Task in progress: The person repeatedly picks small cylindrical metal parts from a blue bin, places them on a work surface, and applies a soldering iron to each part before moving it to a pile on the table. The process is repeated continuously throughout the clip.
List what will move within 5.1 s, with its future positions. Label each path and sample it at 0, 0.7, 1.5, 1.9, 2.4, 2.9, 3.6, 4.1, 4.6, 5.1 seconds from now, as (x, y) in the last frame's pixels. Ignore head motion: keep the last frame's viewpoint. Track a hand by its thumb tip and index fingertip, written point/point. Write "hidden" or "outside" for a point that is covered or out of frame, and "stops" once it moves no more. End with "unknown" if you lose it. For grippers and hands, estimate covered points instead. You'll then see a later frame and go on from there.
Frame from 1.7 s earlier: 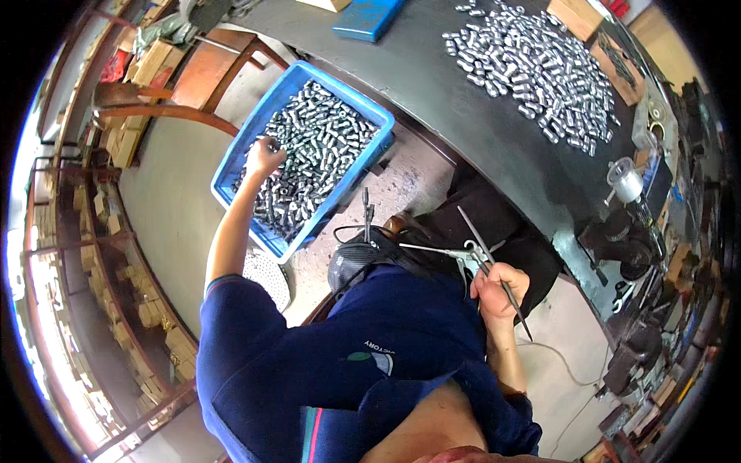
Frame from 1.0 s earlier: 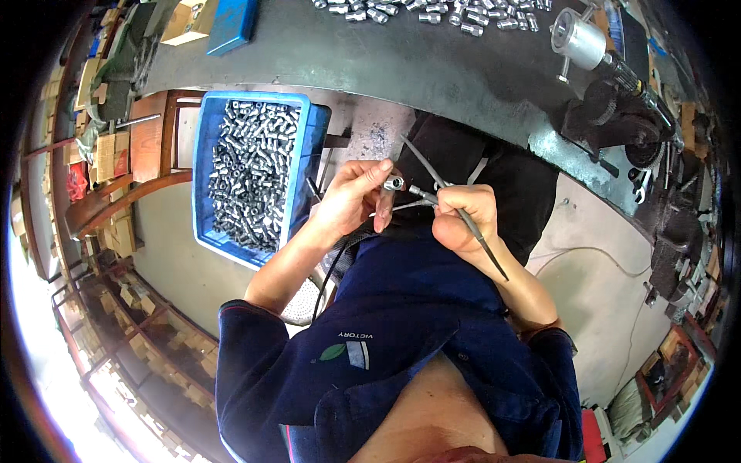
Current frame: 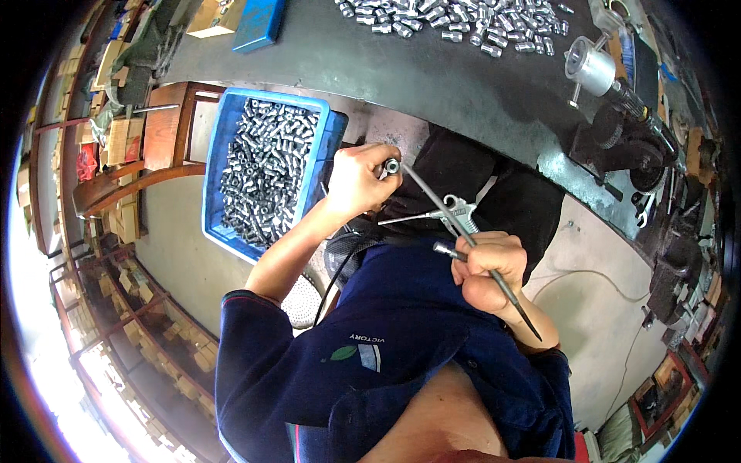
long thin metal file: (475, 248) (475, 220) (487, 226) (466, 223) (465, 222) (469, 215) (487, 208) (477, 208) (479, 237) (481, 229)
short steel gauge rod: (450, 251) (452, 220) (471, 226) (448, 222) (445, 220) (447, 214) (458, 195) (454, 202) (457, 241) (449, 226)
small silver metal fitting: (391, 167) (380, 133) hidden hidden hidden hidden hidden hidden hidden hidden
small silver metal fitting: hidden hidden hidden hidden (238, 162) (375, 152) (433, 185) (434, 191) (404, 148) (414, 164)
left hand: (395, 170)/(397, 156) (387, 136)/(385, 123) (313, 90)/(310, 78) (241, 179)/(235, 178) (243, 157)/(237, 163) (366, 160)/(376, 146) (430, 189)/(438, 183) (442, 191)/(442, 196) (405, 152)/(408, 136) (416, 173)/(420, 155)
right hand: (466, 263)/(490, 273) (460, 238)/(483, 246) (477, 243)/(497, 254) (449, 238)/(480, 245) (448, 235)/(471, 244) (449, 231)/(479, 239) (460, 221)/(486, 224) (459, 220)/(475, 230) (470, 279)/(492, 269) (459, 239)/(483, 252)

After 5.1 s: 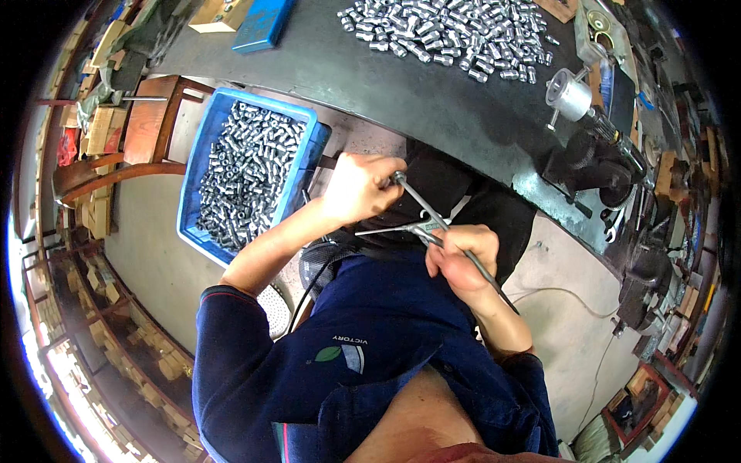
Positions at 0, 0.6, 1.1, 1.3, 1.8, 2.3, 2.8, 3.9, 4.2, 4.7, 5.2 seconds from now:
long thin metal file: (459, 240) (452, 254) (465, 253) (469, 251) (469, 241) (463, 240) (465, 244) (444, 236) (455, 231) (447, 260) (431, 226)
short steel gauge rod: (428, 236) (428, 251) (444, 251) (452, 249) (456, 241) (448, 237) (448, 242) (421, 221) (426, 220) (422, 261) (400, 208)
small silver metal fitting: (396, 178) (360, 96) (413, 66) hidden hidden hidden hidden hidden hidden hidden hidden
small silver metal fitting: hidden hidden hidden hidden hidden hidden (219, 170) (403, 210) (404, 204) (379, 175) (401, 189)
left hand: (397, 187)/(402, 170) (371, 101)/(366, 88) (414, 73)/(415, 60) (420, 68)/(418, 54) (231, 165)/(225, 150) (225, 179)/(214, 175) (229, 169)/(225, 171) (404, 201)/(404, 211) (403, 211)/(407, 199) (380, 178)/(386, 166) (394, 195)/(402, 178)
right hand: (437, 249)/(459, 262) (439, 266)/(461, 276) (450, 261)/(469, 274) (454, 260)/(474, 274) (463, 252)/(479, 266) (456, 246)/(468, 264) (454, 249)/(469, 267) (423, 248)/(447, 245) (435, 242)/(450, 250) (439, 274)/(461, 283) (415, 233)/(433, 236)

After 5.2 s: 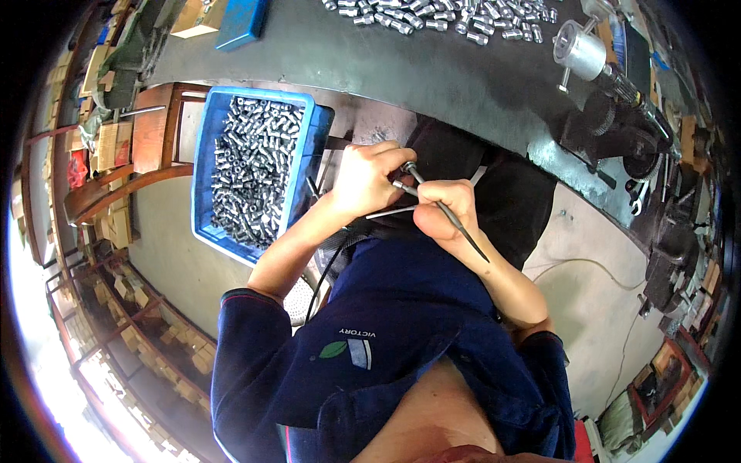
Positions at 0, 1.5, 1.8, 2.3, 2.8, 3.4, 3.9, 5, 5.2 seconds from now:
long thin metal file: (441, 205) (480, 204) (481, 203) (482, 194) (475, 190) (463, 192) (465, 199) (451, 213) (461, 207)
short steel gauge rod: (406, 189) (452, 206) (452, 205) (453, 185) (456, 188) (454, 194) (449, 197) (426, 204) (430, 200)
small silver metal fitting: hidden hidden hidden hidden hidden hidden (251, 157) (406, 193) (402, 186)
left hand: (401, 174)/(407, 156) (437, 206)/(442, 197) (431, 207)/(439, 202) (428, 174)/(437, 167) (424, 168)/(438, 168) (264, 166)/(259, 172) (265, 157)/(265, 157) (407, 201)/(411, 187) (403, 193)/(405, 178)
right hand: (425, 214)/(444, 215) (464, 212)/(482, 224) (470, 214)/(483, 223) (470, 200)/(486, 216) (474, 199)/(490, 212) (469, 207)/(486, 218) (463, 211)/(481, 224) (428, 228)/(452, 227) (441, 223)/(460, 227)

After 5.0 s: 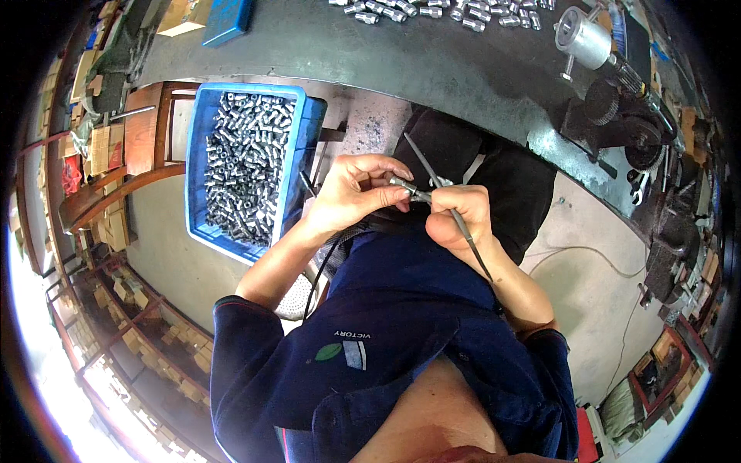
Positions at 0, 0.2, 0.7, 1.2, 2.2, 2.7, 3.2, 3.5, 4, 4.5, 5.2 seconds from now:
long thin metal file: (450, 205) (460, 200) (455, 234) (451, 196) (468, 193) (505, 183) (486, 187) (477, 188) (479, 188) (463, 181) (458, 184)
short steel gauge rod: (424, 197) (428, 192) (426, 236) (417, 195) (437, 192) (478, 176) (455, 178) (453, 184) (454, 184) (457, 191) (443, 182)
small silver metal fitting: (403, 185) (398, 178) (378, 155) (374, 147) (382, 130) (376, 60) hidden hidden hidden hidden hidden
left hand: (404, 193)/(408, 179) (400, 186)/(402, 169) (377, 162)/(382, 146) (377, 153)/(380, 136) (388, 141)/(390, 123) (381, 68)/(382, 52) (416, 116)/(425, 135) (434, 160)/(454, 176) (435, 178)/(447, 171) (443, 181)/(459, 183) (253, 152)/(250, 154)
right hand: (426, 221)/(451, 220) (439, 216)/(459, 219) (445, 249)/(471, 255) (431, 210)/(454, 218) (449, 208)/(461, 218) (487, 200)/(504, 216) (463, 200)/(487, 212) (462, 211)/(483, 216) (455, 207)/(478, 214) (479, 206)/(486, 211) (455, 196)/(477, 209)

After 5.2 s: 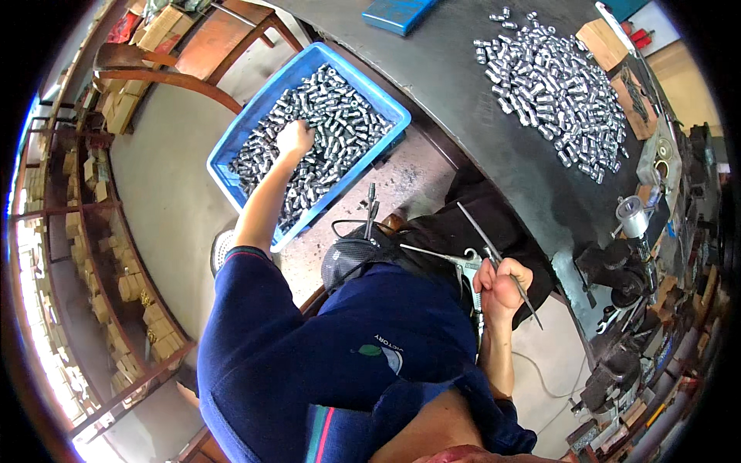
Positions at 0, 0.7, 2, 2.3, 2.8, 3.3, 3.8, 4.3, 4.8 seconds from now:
long thin metal file: (502, 265) (497, 273) (495, 275) (493, 274) (489, 293) (474, 257) (488, 284) (486, 269) (497, 265)
short steel gauge rod: (492, 258) (484, 264) (480, 256) (477, 255) (468, 289) (448, 234) (465, 271) (463, 246) (476, 246)
small silver metal fitting: hidden (310, 133) (474, 241) (467, 238) (440, 201) (448, 223) (439, 190) (455, 216) (461, 197)
left hand: (312, 131)/(307, 131) (315, 138)/(312, 137) (472, 243)/(479, 231) (467, 247)/(472, 238) (437, 210)/(445, 197) (440, 233)/(456, 218) (441, 198)/(447, 185) (448, 224)/(462, 210) (456, 202)/(467, 190)
right hand: (501, 273)/(503, 289) (494, 280)/(493, 294) (476, 277)/(489, 284) (474, 275)/(488, 286) (477, 305)/(494, 316) (452, 257)/(463, 267) (471, 294)/(492, 302) (468, 267)/(480, 276) (480, 266)/(489, 279)

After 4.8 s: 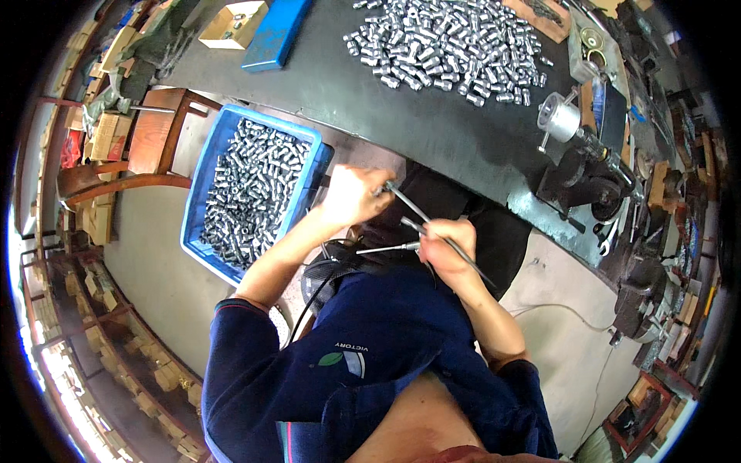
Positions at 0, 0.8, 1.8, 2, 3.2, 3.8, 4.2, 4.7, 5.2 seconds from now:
long thin metal file: (443, 235) (455, 257) (454, 251) (452, 254) (431, 249) (442, 246) (438, 243) (430, 268) (435, 244)
short steel gauge rod: (413, 226) (441, 255) (439, 250) (436, 251) (409, 239) (418, 238) (418, 237) (405, 269) (415, 244)
small silver metal fitting: hidden hidden (259, 182) (252, 182) (392, 227) (401, 226) (400, 222) (367, 196) (366, 178)
left hand: (386, 192)/(390, 177) (255, 137)/(254, 127) (265, 186)/(262, 185) (260, 185)/(257, 183) (397, 232)/(399, 225) (373, 224)/(382, 204) (402, 227)/(406, 217) (371, 203)/(372, 189) (372, 185)/(371, 170)
right hand: (425, 244)/(442, 251) (444, 267)/(461, 280) (442, 258)/(460, 273) (439, 264)/(458, 274) (413, 260)/(433, 259) (421, 253)/(447, 259) (417, 253)/(443, 261) (419, 284)/(447, 287) (423, 259)/(442, 263)

